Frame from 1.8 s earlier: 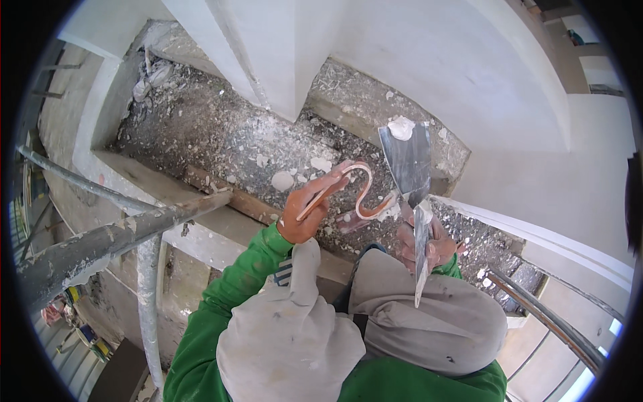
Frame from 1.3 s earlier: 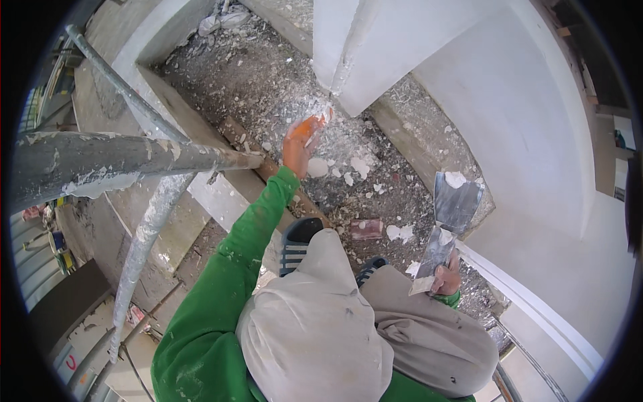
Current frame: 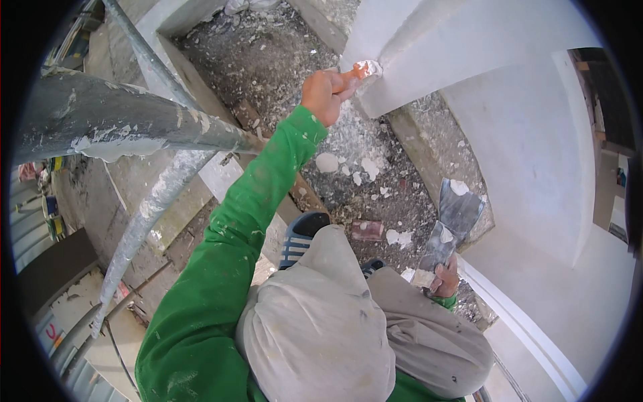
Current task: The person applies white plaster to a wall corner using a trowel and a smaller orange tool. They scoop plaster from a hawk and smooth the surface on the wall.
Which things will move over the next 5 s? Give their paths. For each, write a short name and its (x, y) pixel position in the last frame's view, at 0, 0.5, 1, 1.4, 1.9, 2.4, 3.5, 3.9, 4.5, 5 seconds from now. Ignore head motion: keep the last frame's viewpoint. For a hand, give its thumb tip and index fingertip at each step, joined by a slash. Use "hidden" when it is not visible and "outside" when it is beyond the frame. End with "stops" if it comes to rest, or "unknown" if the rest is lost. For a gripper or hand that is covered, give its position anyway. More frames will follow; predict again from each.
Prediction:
orange S-shaped plastic tool: (357, 72) (336, 105) (351, 90) (363, 61) (379, 178) (445, 188) (496, 168) (452, 146) (463, 150) (463, 150)
wide putty knife with handle: (457, 219) (463, 224) (461, 222) (458, 216) (472, 226) (526, 265) (536, 304) (528, 311) (528, 262) (494, 225)
small rectangular metal scraper: (434, 255) (437, 259) (436, 257) (433, 252) (442, 248) (494, 251) (507, 283) (494, 293) (490, 245) (494, 138)
left hand: (339, 82)/(338, 70) (330, 112)/(333, 105) (341, 95)/(346, 91) (339, 61)/(341, 50) (358, 168)/(368, 160) (431, 167)/(436, 163) (484, 168)/(483, 162) (435, 148)/(434, 143) (462, 242)/(472, 229) (478, 137)/(473, 125)
right hand: (437, 268)/(440, 242) (442, 269)/(444, 241) (439, 269)/(442, 245) (437, 265)/(437, 239) (445, 261)/(449, 241) (494, 267)/(504, 256) (503, 302)/(512, 292) (492, 312)/(501, 301) (486, 265)/(495, 257) (490, 258)/(483, 235)

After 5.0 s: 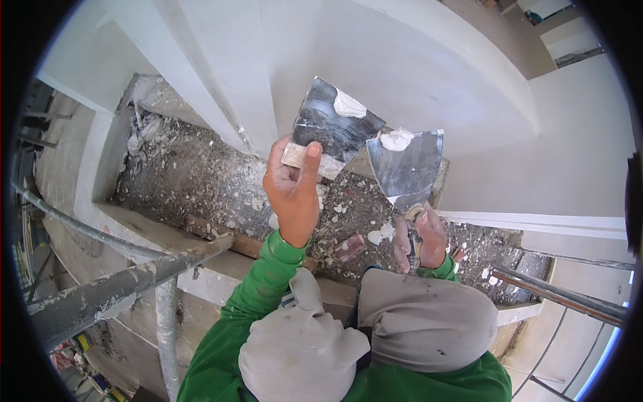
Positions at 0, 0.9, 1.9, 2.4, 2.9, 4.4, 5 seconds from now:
orange S-shaped plastic tool: (358, 134) (358, 134) (358, 134) (358, 128) (342, 172) (350, 181) (345, 171)
wide putty knife with handle: (408, 183) (447, 183) (513, 113) stops
small rectangular metal scraper: (330, 128) (367, 219) (417, 189) (441, 212) (380, 190) (410, 187) (373, 201)
left hand: (309, 145)/(308, 133) (342, 217)/(350, 206) (393, 192)/(386, 185) (354, 141)/(352, 138) (336, 190)/(337, 192) (341, 198)/(338, 183) (344, 192)/(345, 180)
right hand: (426, 213)/(405, 199) (459, 213)/(441, 203) (413, 207)/(411, 199) (448, 222)/(445, 219) (382, 222)/(375, 200) (417, 215)/(415, 187) (369, 233)/(369, 212)

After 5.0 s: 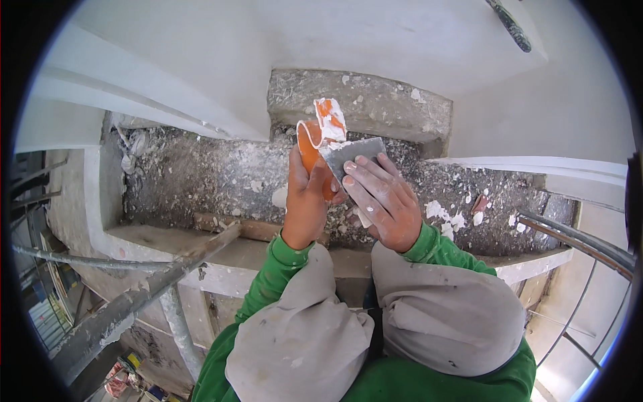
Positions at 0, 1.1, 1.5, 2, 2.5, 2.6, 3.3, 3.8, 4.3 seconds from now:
orange S-shaped plastic tool: (316, 136) (321, 150) (361, 175) (310, 131) (323, 160) (300, 160) (236, 156) (242, 148) (243, 147)
small rectangular metal scraper: (353, 166) (421, 130) (382, 130) (393, 151) (416, 110) (418, 117) (412, 164) (413, 168) (407, 170)
left hand: (322, 160)/(322, 146) (327, 166)/(332, 153) (363, 190)/(373, 183) (313, 167)/(290, 135) (312, 186)/(300, 155) (300, 187)/(294, 168) (235, 170)/(229, 168) (241, 164)/(231, 164) (241, 150)/(230, 165)
right hand: (357, 204)/(347, 181) (423, 168)/(421, 131) (389, 167)/(392, 132) (390, 193)/(384, 171) (434, 149)/(413, 116) (437, 157)/(418, 121) (417, 170)/(408, 155) (417, 173)/(409, 158) (416, 177)/(407, 163)

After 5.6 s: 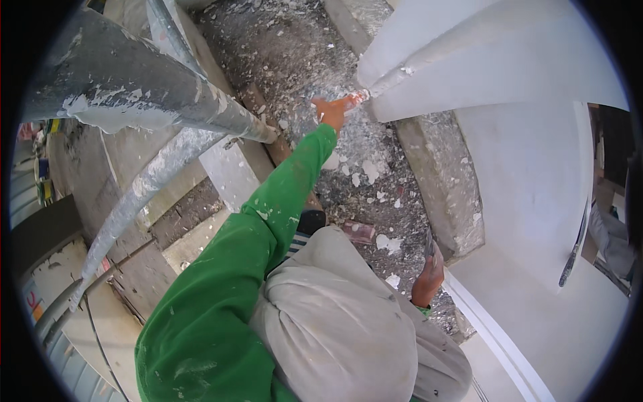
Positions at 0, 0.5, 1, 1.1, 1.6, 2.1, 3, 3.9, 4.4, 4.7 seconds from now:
orange S-shaped plastic tool: (354, 99) (356, 99) (365, 91) (370, 91) (349, 94) (355, 100) (356, 106) (357, 101) stops
left hand: (342, 104)/(319, 98) (354, 98)/(350, 99) (353, 93)/(356, 91) (361, 96)/(362, 93) (335, 95)/(331, 90) (341, 102)/(339, 98) (346, 108)/(346, 107) (354, 102)/(355, 102) (356, 88)/(365, 95) (351, 98)/(358, 96)

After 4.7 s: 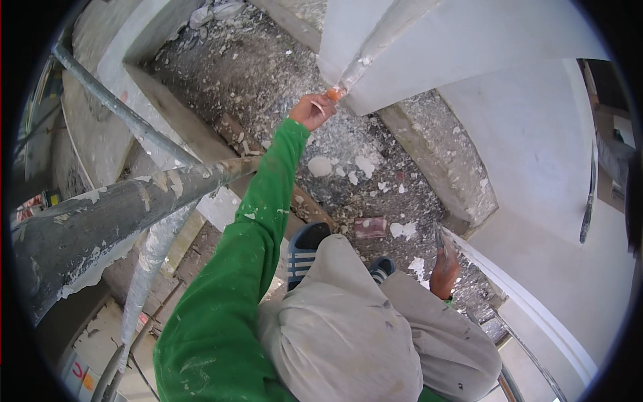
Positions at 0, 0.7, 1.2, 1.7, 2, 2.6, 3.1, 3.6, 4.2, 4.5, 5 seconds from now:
orange S-shaped plastic tool: (332, 96) (337, 82) (320, 93) (320, 111) (325, 101) (330, 97) (334, 89) (313, 96) (334, 93) (339, 85) (317, 110)
left hand: (324, 101)/(331, 96) (326, 93)/(345, 82) (315, 88)/(323, 82) (316, 106)/(313, 104) (323, 100)/(318, 97) (331, 96)/(326, 97) (335, 90)/(332, 89) (314, 98)/(309, 101) (335, 99)/(327, 100) (332, 83)/(325, 85) (319, 112)/(314, 116)
right hand: (444, 249)/(443, 237) (441, 250)/(441, 237) (442, 249)/(442, 235) (442, 252)/(442, 240) (442, 252)/(442, 239) (440, 250)/(440, 237) (437, 244)/(436, 232) (437, 242)/(436, 229) (435, 246)/(437, 235) (434, 241)/(433, 229) (435, 241)/(434, 230)

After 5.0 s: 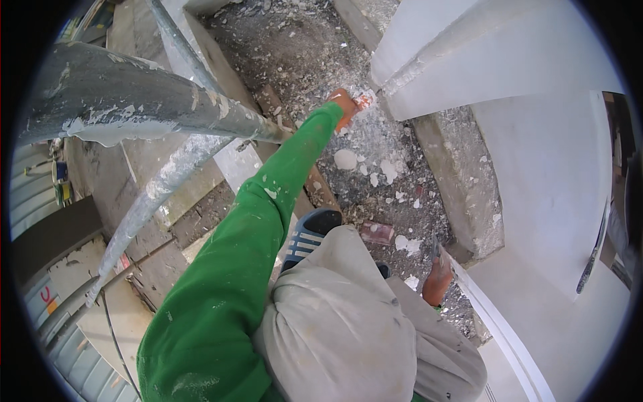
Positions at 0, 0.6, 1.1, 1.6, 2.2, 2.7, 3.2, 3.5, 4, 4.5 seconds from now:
orange S-shaped plastic tool: (357, 106) (390, 87) (358, 122) (414, 175) (409, 192) (413, 198) (417, 190) (508, 187) (572, 167) (614, 150)
wide putty knife with handle: (598, 246) (598, 246) (598, 246) (598, 246) (598, 246) (598, 246) (598, 246) (598, 246) (598, 246) (604, 258)
small rectangular metal scraper: (441, 255) (435, 261) (438, 264) (441, 226) (458, 246) (463, 240) (453, 241) (434, 254) (426, 253) (432, 254)
left hand: (358, 107)/(352, 110) (382, 85)/(380, 86) (358, 119)/(360, 111) (414, 171)/(415, 163) (413, 196)/(411, 184) (420, 194)/(420, 187) (416, 187)/(419, 178) (506, 189)/(521, 169) unknown
right hand: (439, 260)/(440, 248) (432, 266)/(435, 255) (437, 270)/(439, 259) (432, 253)/(444, 229) (457, 261)/(462, 246) (449, 260)/(467, 244) (449, 254)/(452, 242) (434, 258)/(439, 252) (428, 262)/(432, 253) (434, 264)/(437, 258)

